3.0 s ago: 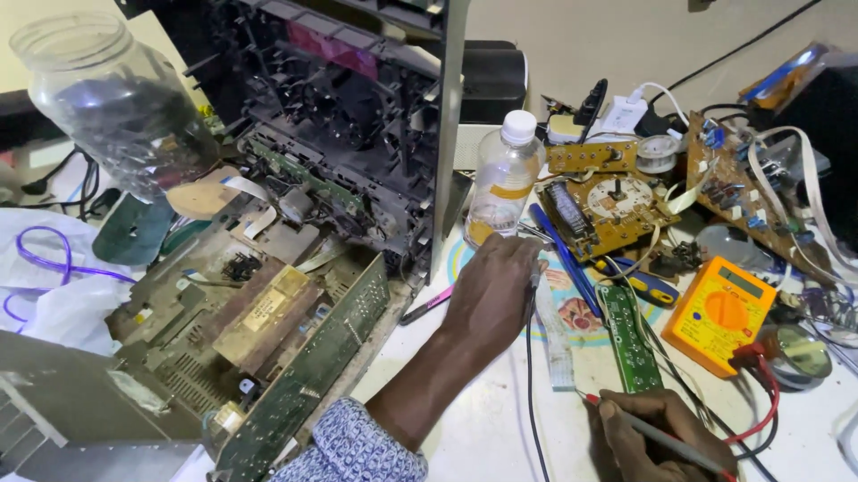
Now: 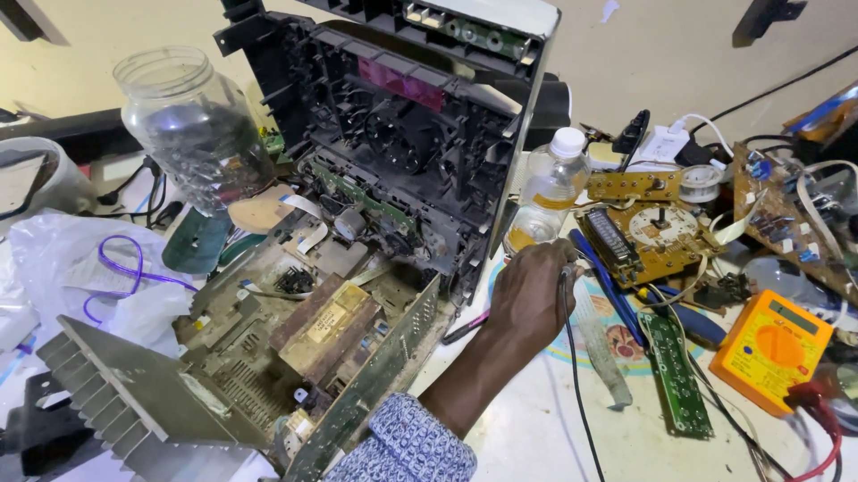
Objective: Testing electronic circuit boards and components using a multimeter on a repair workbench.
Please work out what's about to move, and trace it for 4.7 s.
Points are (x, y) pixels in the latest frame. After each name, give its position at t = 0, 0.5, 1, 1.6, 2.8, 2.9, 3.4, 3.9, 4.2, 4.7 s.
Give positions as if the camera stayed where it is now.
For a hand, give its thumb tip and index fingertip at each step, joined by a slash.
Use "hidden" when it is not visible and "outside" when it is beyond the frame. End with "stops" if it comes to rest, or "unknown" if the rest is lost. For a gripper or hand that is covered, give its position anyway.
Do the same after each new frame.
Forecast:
red and grey multimeter probe: hidden (636, 437) (628, 447) (652, 464) (714, 481) (715, 480) outside outside outside outside

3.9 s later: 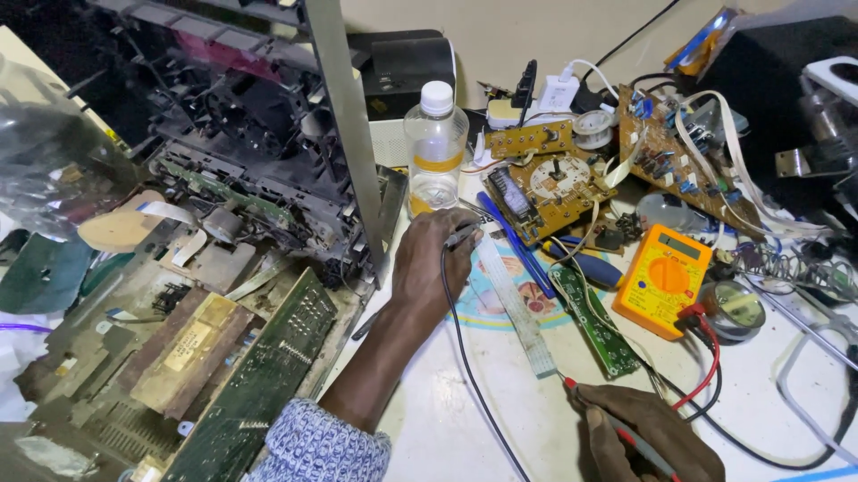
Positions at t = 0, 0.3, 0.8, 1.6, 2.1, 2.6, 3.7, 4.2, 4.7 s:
red and grey multimeter probe: (622, 430) (616, 431) (614, 428) (612, 431) (617, 435) (618, 437) (610, 439) (589, 440) (591, 436)
right hand: (594, 402)/(576, 385) (592, 408)/(576, 391) (588, 410)/(574, 391) (593, 405)/(578, 392) (591, 406)/(581, 386) (589, 408)/(580, 385) (585, 415)/(579, 394) (569, 426)/(567, 403) (554, 392)/(550, 360)

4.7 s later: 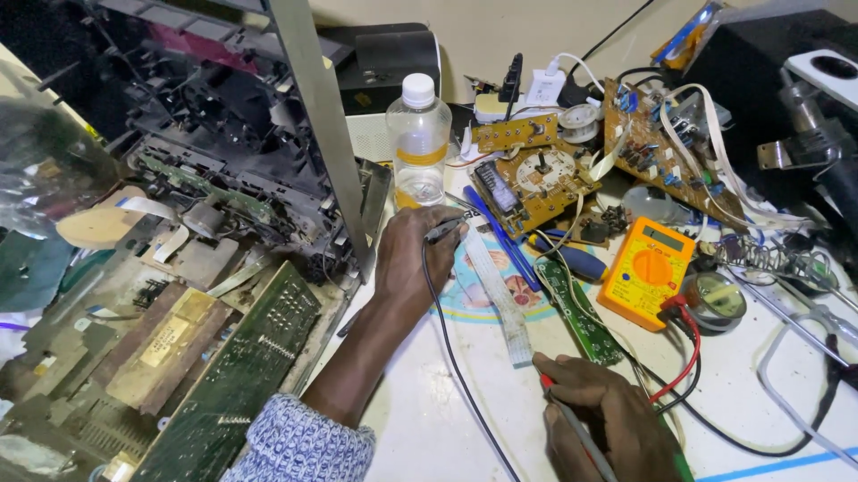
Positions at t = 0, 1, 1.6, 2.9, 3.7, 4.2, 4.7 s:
red and grey multimeter probe: (578, 427) (569, 426) (554, 425) (577, 427) (573, 426) stops
grey multimeter probe with black lead: (444, 229) (440, 229) (487, 263) (489, 319) (458, 253) (462, 240) (493, 281)
white flat ribbon cable: (499, 296) (495, 292) (509, 303) (496, 288) (498, 299) (500, 294) (522, 326)
left hand: (466, 222)/(462, 212) (469, 218)/(465, 217) (487, 264)/(505, 247) (521, 358)/(525, 292) (476, 238)/(481, 227) (474, 236)/(482, 215) (541, 277)/(539, 277)
right hand: (541, 384)/(538, 353) (544, 395)/(533, 356) (533, 408)/(518, 369) (545, 404)/(545, 376) (553, 425)/(544, 384) (565, 434)/(544, 385) (574, 449)/(545, 383)

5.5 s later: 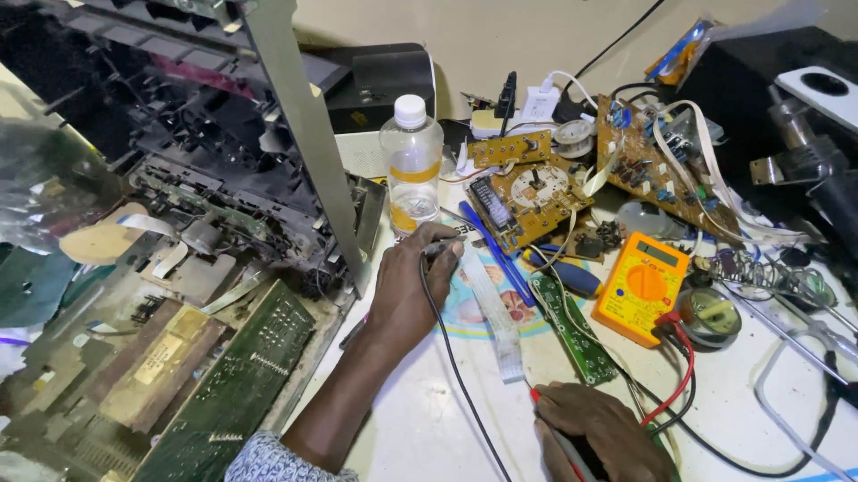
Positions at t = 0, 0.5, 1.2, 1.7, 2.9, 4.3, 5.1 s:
grey multimeter probe with black lead: (441, 245) (437, 245) (438, 241) (442, 245) (437, 245) (480, 330) (480, 330)
left hand: (456, 241)/(458, 244) (458, 238)/(456, 247) (458, 236)/(458, 247) (459, 237)/(461, 252) (456, 240)/(458, 251) (514, 372)/(508, 328) (513, 376)/(507, 326)
right hand: (556, 479)/(541, 398) (540, 426)/(534, 397) (571, 450)/(543, 398) (540, 432)/(533, 399) (537, 433)/(537, 400) (537, 424)/(538, 399) (544, 432)/(535, 400)

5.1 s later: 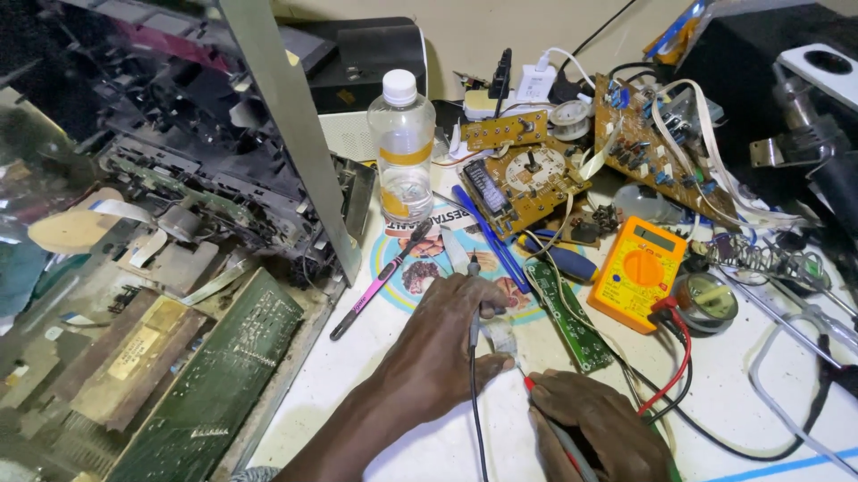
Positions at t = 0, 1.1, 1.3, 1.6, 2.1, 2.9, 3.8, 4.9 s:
grey multimeter probe with black lead: (475, 317) (457, 257) (442, 253) (432, 250) (433, 250) (415, 239) (419, 229) (423, 229)
white flat ribbon cable: (489, 311) (496, 303) (492, 301) (492, 297) (490, 299) (480, 299) (485, 292) (486, 291)
left hand: (509, 364)/(503, 313) (482, 252)/(490, 238) (462, 251)/(468, 246) (453, 243)/(457, 236) (467, 243)/(481, 236) (436, 227)/(440, 239) (440, 219)/(444, 232) (446, 220)/(451, 230)
right hand: (540, 420)/(531, 388) (544, 413)/(529, 388) (555, 431)/(529, 387) (549, 427)/(530, 390) (546, 459)/(532, 386) (537, 418)/(530, 386) stops

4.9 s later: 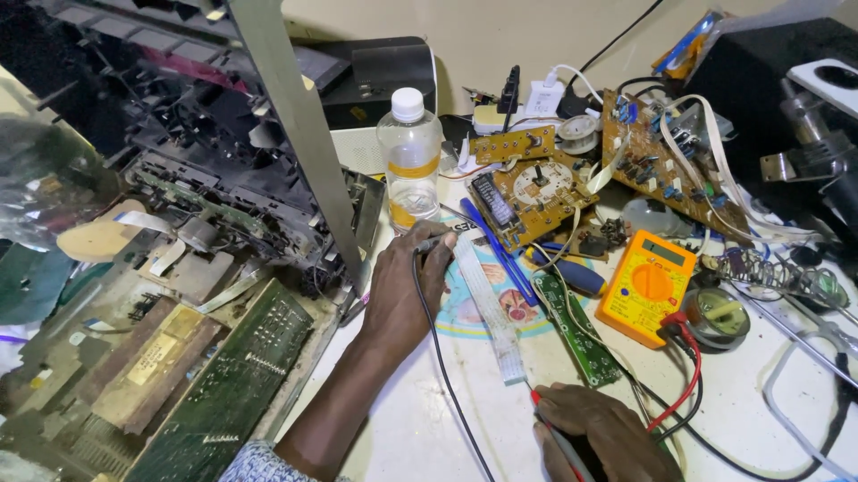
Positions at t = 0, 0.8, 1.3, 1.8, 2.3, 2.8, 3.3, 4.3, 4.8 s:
red and grey multimeter probe: (566, 446) (564, 448) (573, 470) (596, 388) (484, 304) (476, 306) (469, 308) stops
grey multimeter probe with black lead: (430, 242) (433, 241) (439, 250) (416, 293) (413, 286) (411, 280) (411, 280) hidden hidden
white flat ribbon cable: (489, 307) (490, 307) (496, 322) (416, 389) (416, 389) (398, 465) (340, 457) (280, 469) (287, 453)
clear plastic bottle with white cap and yellow label: (410, 162) (410, 162) (410, 162) (410, 162) (410, 162) (407, 164) (524, 107) (578, 258) (544, 253)
left hand: (453, 234)/(458, 243) (450, 234)/(456, 239) (455, 240)/(458, 237) (384, 296)/(421, 258) (435, 304)/(449, 273) (521, 364)/(487, 323) (475, 378)/(508, 379) (433, 266)/(444, 282) (433, 270)/(432, 276)
right hand: (545, 430)/(537, 399) (535, 434)/(548, 396) (539, 434)/(540, 407) (595, 354)/(575, 313) (541, 264)/(566, 270) (418, 200)/(429, 157) (481, 140)/(512, 91) (599, 285)/(575, 206) (576, 283)/(537, 211)

